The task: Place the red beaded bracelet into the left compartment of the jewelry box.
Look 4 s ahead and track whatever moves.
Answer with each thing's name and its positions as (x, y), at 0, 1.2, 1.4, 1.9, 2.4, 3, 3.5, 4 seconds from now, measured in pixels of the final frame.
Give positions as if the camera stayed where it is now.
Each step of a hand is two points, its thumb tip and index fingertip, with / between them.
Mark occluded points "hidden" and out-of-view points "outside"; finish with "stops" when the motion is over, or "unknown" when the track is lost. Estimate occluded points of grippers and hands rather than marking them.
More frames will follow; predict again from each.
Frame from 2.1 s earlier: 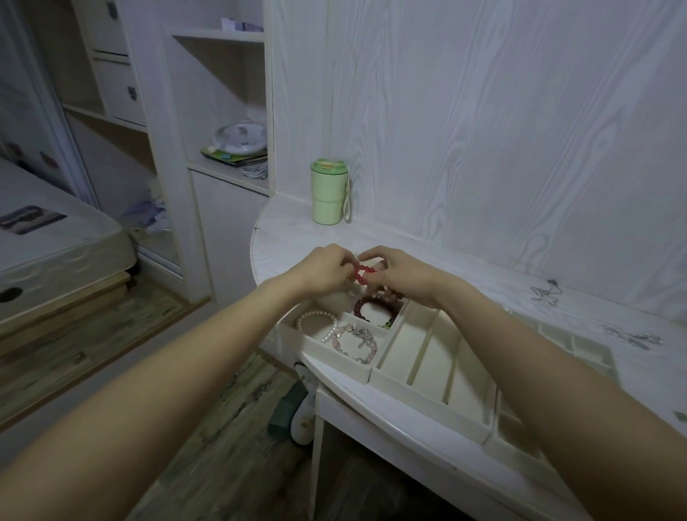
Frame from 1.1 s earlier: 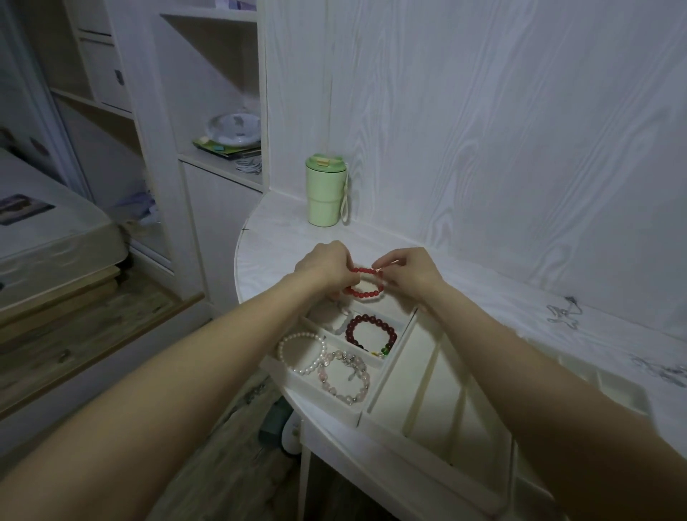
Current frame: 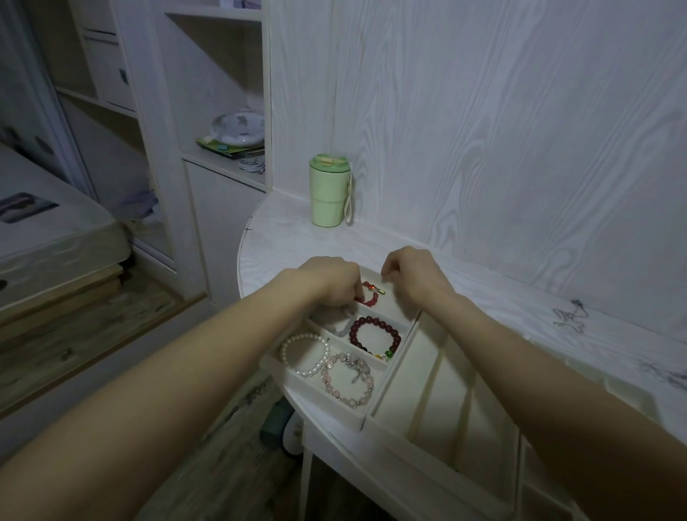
left hand: (350, 290)/(366, 292) (348, 297)/(365, 300) (351, 296)/(362, 289) (350, 293)/(362, 291) (345, 286)/(354, 291) (392, 278)/(388, 281) (651, 357)/(634, 360) outside
right hand: (401, 271)/(383, 275) (388, 284)/(378, 292) (387, 278)/(376, 277) (383, 278)/(390, 276) (376, 287)/(391, 289) (411, 298)/(409, 299) outside/(674, 423) outside

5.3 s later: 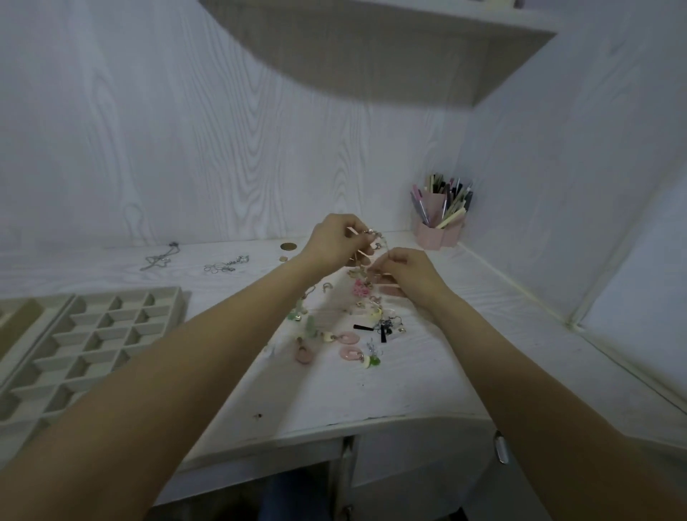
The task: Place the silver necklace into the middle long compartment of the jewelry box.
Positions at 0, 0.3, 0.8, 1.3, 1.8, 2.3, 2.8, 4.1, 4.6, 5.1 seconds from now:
thin silver bracelet: (371, 244) (292, 245) outside outside outside outside outside outside stops
left hand: (372, 237)/(369, 241) (276, 229)/(277, 232) outside outside outside outside outside outside outside (136, 263)/(137, 261)
right hand: (376, 264)/(373, 268) (293, 252)/(293, 255) outside outside outside outside outside outside (34, 256)/(32, 263) (171, 249)/(157, 242)

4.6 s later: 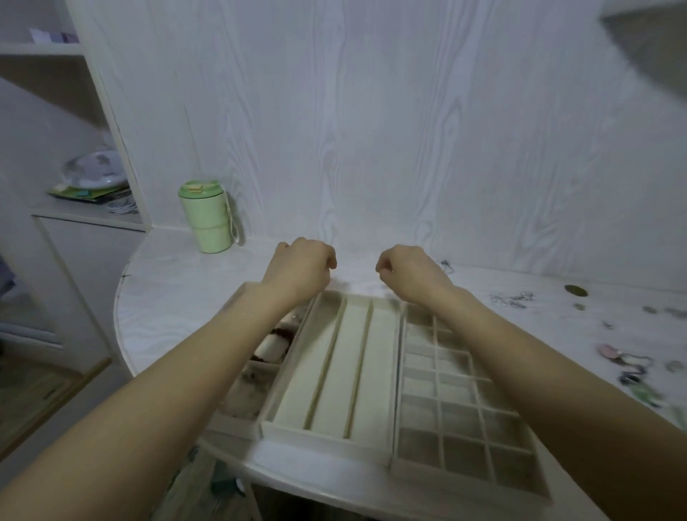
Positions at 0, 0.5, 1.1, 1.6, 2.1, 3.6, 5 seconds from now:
thin silver chain necklace: (445, 266) (445, 266) (450, 275) (462, 236) (401, 263) (323, 291) (311, 355)
left hand: (317, 257)/(334, 257) (434, 281)/(429, 277) (446, 258)/(447, 264) (439, 182)/(443, 186) (362, 196)/(374, 195) (311, 308)/(312, 320) (291, 300)/(311, 297)
right hand: (393, 266)/(381, 269) (470, 274)/(449, 262) (452, 288)/(454, 287) (457, 236)/(468, 239) (436, 284)/(425, 293) (334, 276)/(331, 281) (334, 295)/(328, 296)

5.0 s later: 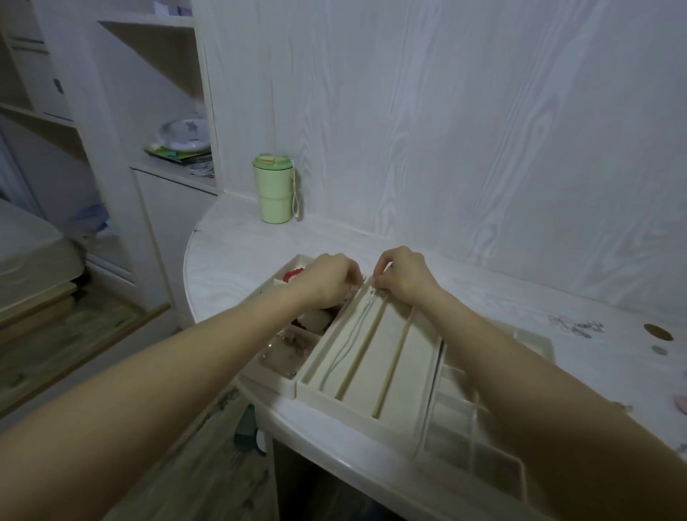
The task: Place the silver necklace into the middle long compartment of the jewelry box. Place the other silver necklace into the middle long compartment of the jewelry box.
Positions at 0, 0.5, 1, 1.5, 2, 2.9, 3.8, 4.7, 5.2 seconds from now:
thin silver chain necklace: (350, 335) (347, 341) (336, 351) (343, 338) (347, 328) hidden (351, 326) stops
silver necklace with beaded pendant: (576, 327) (576, 327) (576, 327) (576, 327) (576, 327) (576, 327) (576, 327) (602, 260) (501, 251)
left hand: (341, 277)/(360, 280) (346, 275)/(359, 271) (346, 333)/(353, 303) (327, 383)/(348, 297) (341, 368)/(350, 287) (381, 288)/(388, 267) (556, 317)/(560, 315) (619, 212)/(628, 215) (480, 181)/(497, 184)
right hand: (382, 282)/(376, 282) (386, 281)/(375, 274) (368, 309)/(366, 310) (377, 315)/(372, 335) (376, 292)/(374, 288) (425, 289)/(402, 277) (598, 329)/(583, 316) (586, 263)/(567, 270) (502, 256)/(487, 258)

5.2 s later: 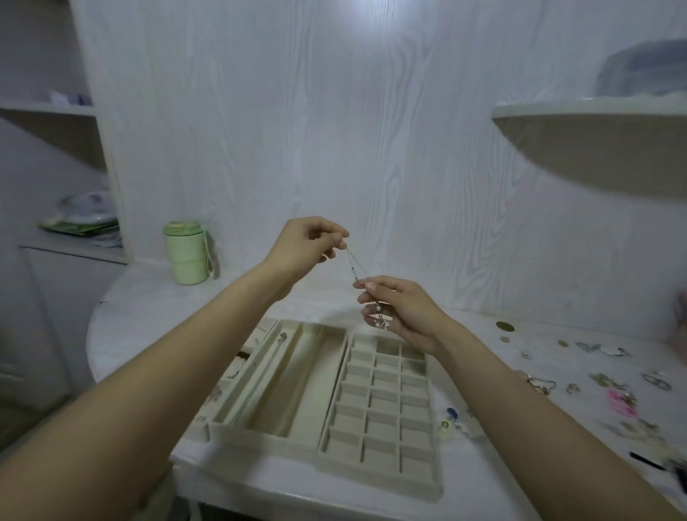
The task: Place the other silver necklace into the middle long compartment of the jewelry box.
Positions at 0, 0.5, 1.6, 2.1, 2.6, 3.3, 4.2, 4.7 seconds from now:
silver necklace with beaded pendant: (362, 281) (323, 275) (319, 292) (307, 320) (283, 310) (285, 337) (272, 371) (281, 366)
left hand: (336, 234)/(347, 235) (276, 260)/(296, 256) (306, 286)/(297, 284) (294, 293)/(291, 288) (293, 272)/(292, 274) (286, 265)/(292, 262) (285, 309)/(289, 320) (290, 318)/(298, 324)
right hand: (364, 285)/(354, 288) (341, 270)/(334, 274) (327, 299)/(319, 299) (288, 287)/(284, 300) (302, 264)/(291, 274) (288, 258)/(285, 265) (301, 285)/(298, 288) (308, 290)/(305, 292)

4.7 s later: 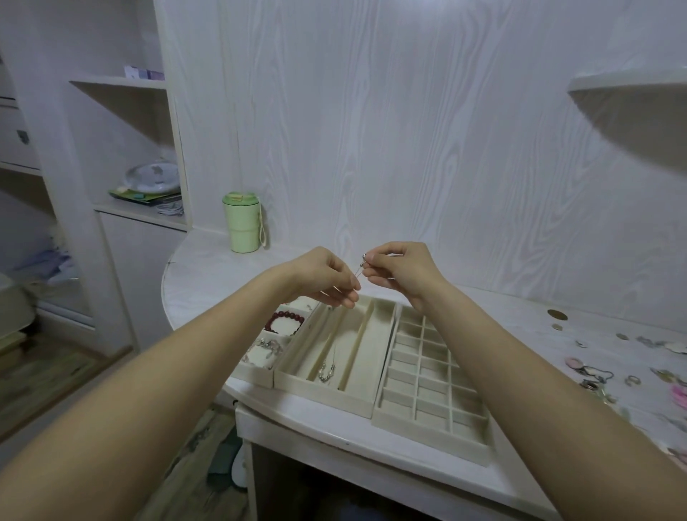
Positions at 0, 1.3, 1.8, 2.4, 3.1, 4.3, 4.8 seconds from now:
silver necklace with beaded pendant: (339, 328) (340, 347) (339, 344) (325, 374) (324, 374) (338, 345) (337, 345)
left hand: (348, 284)/(356, 290) (336, 283)/(349, 283) (324, 288)/(339, 282) (304, 325)/(314, 316) (296, 331)/(311, 325) (311, 304)/(322, 300) (329, 297)/(339, 292)
right hand: (367, 259)/(365, 260) (366, 295)/(357, 299) (361, 293)/(354, 302) (330, 367)/(323, 372) (327, 367)/(319, 375) (363, 305)/(356, 300) (381, 303)/(371, 286)

